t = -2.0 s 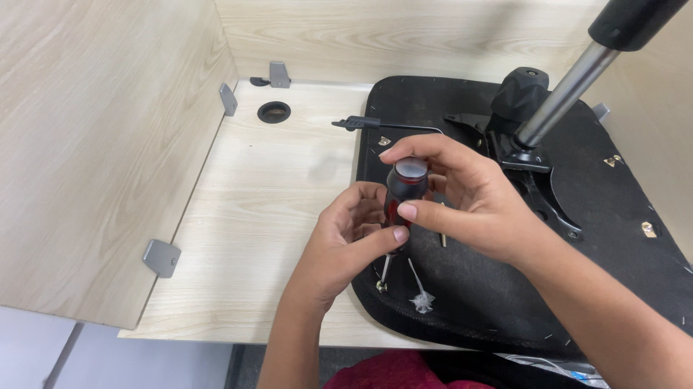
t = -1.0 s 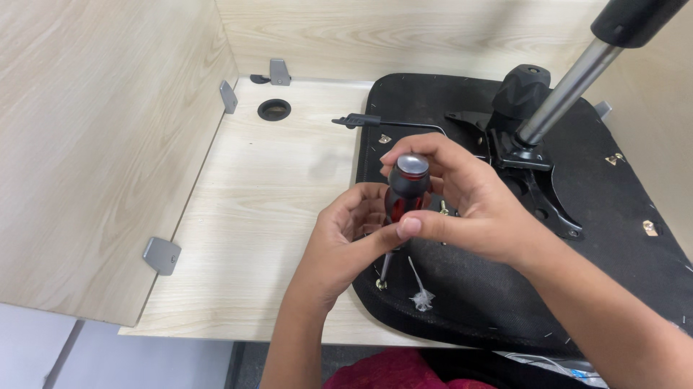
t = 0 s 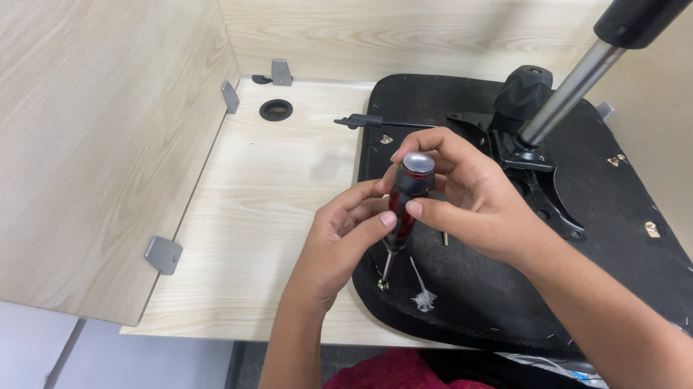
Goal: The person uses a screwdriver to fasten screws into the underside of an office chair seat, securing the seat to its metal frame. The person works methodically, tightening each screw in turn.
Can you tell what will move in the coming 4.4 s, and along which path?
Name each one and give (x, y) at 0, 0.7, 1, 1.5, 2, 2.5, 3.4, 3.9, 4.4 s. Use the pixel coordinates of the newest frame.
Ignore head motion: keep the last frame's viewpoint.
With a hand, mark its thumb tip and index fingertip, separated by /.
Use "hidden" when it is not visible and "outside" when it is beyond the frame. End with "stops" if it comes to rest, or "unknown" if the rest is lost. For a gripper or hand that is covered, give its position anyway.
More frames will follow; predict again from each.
left hand: (394, 214)/(397, 186) (400, 220)/(393, 192) (409, 232)/(398, 194) (409, 234)/(398, 203) (409, 228)/(398, 199) (413, 227)/(402, 197) (408, 219)/(406, 195) (406, 220)/(400, 185) (416, 227)/(400, 185)
right hand: (409, 210)/(397, 161) (406, 213)/(389, 158) (399, 220)/(395, 163) (397, 221)/(400, 161) (400, 218)/(396, 164) (401, 228)/(389, 176) (405, 212)/(397, 169) (406, 203)/(407, 158) (404, 214)/(399, 158)

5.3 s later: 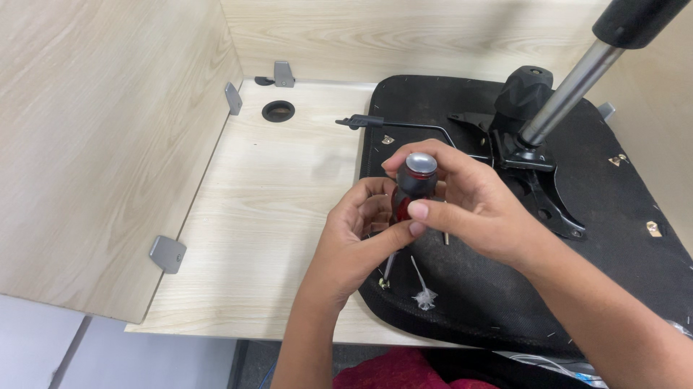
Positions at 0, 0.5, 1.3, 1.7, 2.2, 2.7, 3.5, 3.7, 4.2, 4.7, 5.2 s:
red and black screwdriver: (407, 204) (415, 204) (413, 201) (417, 201) (411, 199) (400, 196) (429, 186) (441, 178) (440, 178) (442, 179) (453, 177)
brass screw: (384, 283) (385, 282) (384, 283) (383, 283) (383, 283) (383, 282) (383, 281) (384, 281) (385, 280) (383, 274) (383, 251)
left hand: (420, 223)/(404, 193) (404, 217)/(409, 194) (404, 211)/(400, 186) (410, 210)/(409, 186) (408, 216)/(403, 186) (412, 214)/(384, 187) (370, 297)/(371, 266) (381, 298)/(376, 273) (384, 288)/(374, 283) (384, 281)/(381, 272) (386, 254)/(373, 251)
right hand: (410, 209)/(393, 173) (420, 200)/(407, 166) (419, 197)/(398, 162) (417, 195)/(403, 163) (417, 198)/(402, 159) (412, 203)/(400, 167) (433, 174)/(423, 137) (447, 160)/(437, 125) (451, 156)/(439, 125) (455, 155)/(441, 125) (469, 151)/(456, 123)

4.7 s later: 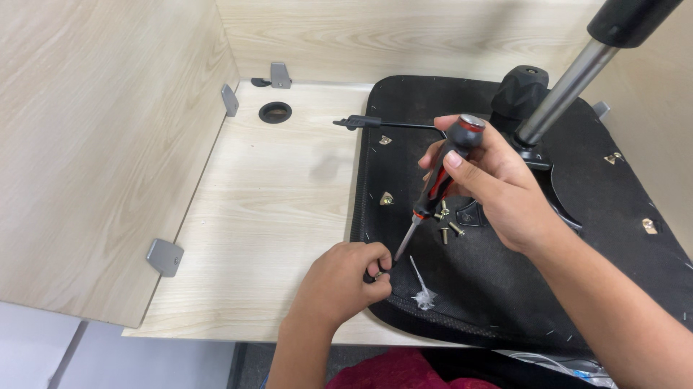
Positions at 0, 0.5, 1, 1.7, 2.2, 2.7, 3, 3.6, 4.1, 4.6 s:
red and black screwdriver: (440, 179) (451, 178) (481, 157) (510, 129) (496, 122) (467, 123) (452, 130) (431, 140) (429, 136) (417, 135)
brass screw: (382, 274) (381, 252) (410, 237) (446, 201) (428, 175) stops
black office chair seat: (518, 213) (518, 213) (518, 213) (518, 213) (521, 203) (519, 204) (519, 203) (517, 200) (515, 192) (515, 192)
left hand: (383, 281)/(380, 273) (385, 254)/(372, 252) (419, 244)/(409, 237) (432, 215)/(431, 211) (361, 202)/(336, 189) (369, 210)/(355, 199) (368, 213)/(355, 197) (390, 218)/(388, 204) (393, 216)/(388, 214) (392, 218)/(388, 212)
right hand: (452, 156)/(438, 126) (466, 151)/(453, 123) (499, 130)/(490, 101) (518, 108)/(518, 78) (502, 103)/(508, 70) (466, 107)/(485, 69) (452, 123)/(469, 82) (427, 144)/(438, 104) (424, 141)/(431, 101) (413, 142)/(416, 90)

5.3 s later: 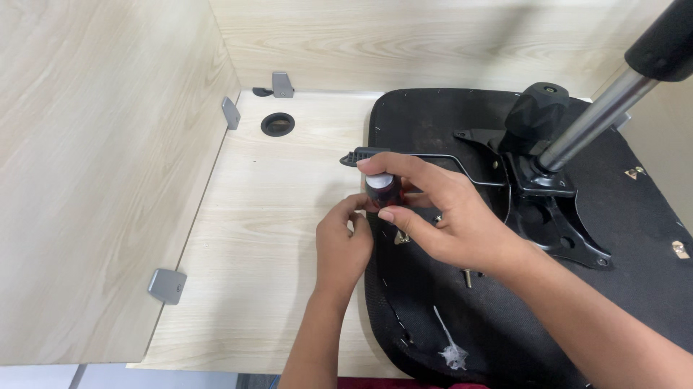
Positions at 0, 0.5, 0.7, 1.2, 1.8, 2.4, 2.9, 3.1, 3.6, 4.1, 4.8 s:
red and black screwdriver: (386, 196) (418, 184) (416, 178) (420, 171) (420, 170) (426, 169) (437, 171) (427, 164) (427, 165) (430, 167) (423, 165)
left hand: (358, 213)/(371, 198) (400, 199)/(408, 174) (415, 204)/(424, 180) (442, 209)/(419, 167) (437, 201)/(417, 172) (437, 207)/(421, 169) (434, 199)/(418, 178) (428, 191)/(420, 147) (443, 201)/(427, 173) (440, 202)/(419, 177) (433, 186)/(416, 150)
right hand: (387, 213)/(369, 166) (403, 189)/(400, 142) (407, 187)/(401, 131) (418, 176)/(426, 133) (416, 179)/(420, 143) (420, 176)/(424, 139) (423, 168)/(432, 137) (428, 165)/(427, 133) (423, 165)/(431, 135) (419, 169)/(426, 133) (421, 170)/(424, 131)

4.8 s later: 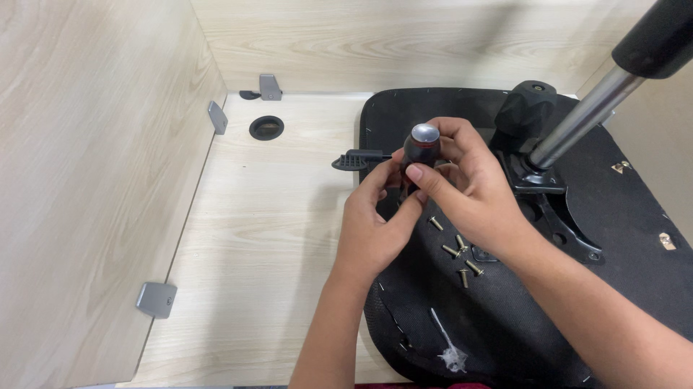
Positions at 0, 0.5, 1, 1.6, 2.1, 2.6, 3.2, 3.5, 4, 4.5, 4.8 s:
red and black screwdriver: (415, 168) (417, 174) (429, 175) (420, 176) stops
left hand: (426, 189)/(407, 152) (427, 198)/(410, 171) (429, 196)/(417, 172) (422, 203)/(404, 161) (420, 193)/(412, 168) (420, 197)/(411, 169) (423, 199)/(412, 173) (408, 189)/(409, 160) (419, 197)/(415, 160) (418, 196)/(411, 168) (419, 195)/(411, 169)
right hand: (413, 172)/(415, 134) (408, 183)/(418, 141) (412, 178)/(410, 149) (407, 185)/(406, 147) (411, 188)/(413, 142) (417, 183)/(412, 138) (411, 182)/(418, 144) (425, 174)/(421, 141) (419, 178)/(423, 147) (420, 176)/(419, 140) (422, 173)/(420, 142)

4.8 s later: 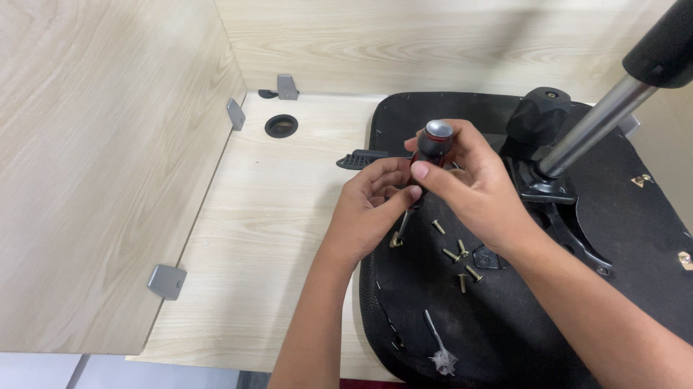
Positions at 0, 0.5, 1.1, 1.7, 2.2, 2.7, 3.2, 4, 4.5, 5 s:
left hand: (419, 189)/(413, 165) (421, 189)/(419, 163) (419, 186)/(418, 160) (424, 189)/(418, 164) (420, 183)/(418, 162) (427, 185)/(415, 162) (435, 194)/(424, 168) (427, 188)/(425, 165) (434, 189)/(422, 163) (440, 194)/(427, 166)
right hand: (419, 166)/(420, 137) (426, 166)/(419, 133) (418, 167)/(416, 134) (419, 172)/(416, 141) (422, 168)/(422, 134) (421, 169)/(425, 137) (419, 170)/(435, 144) stops

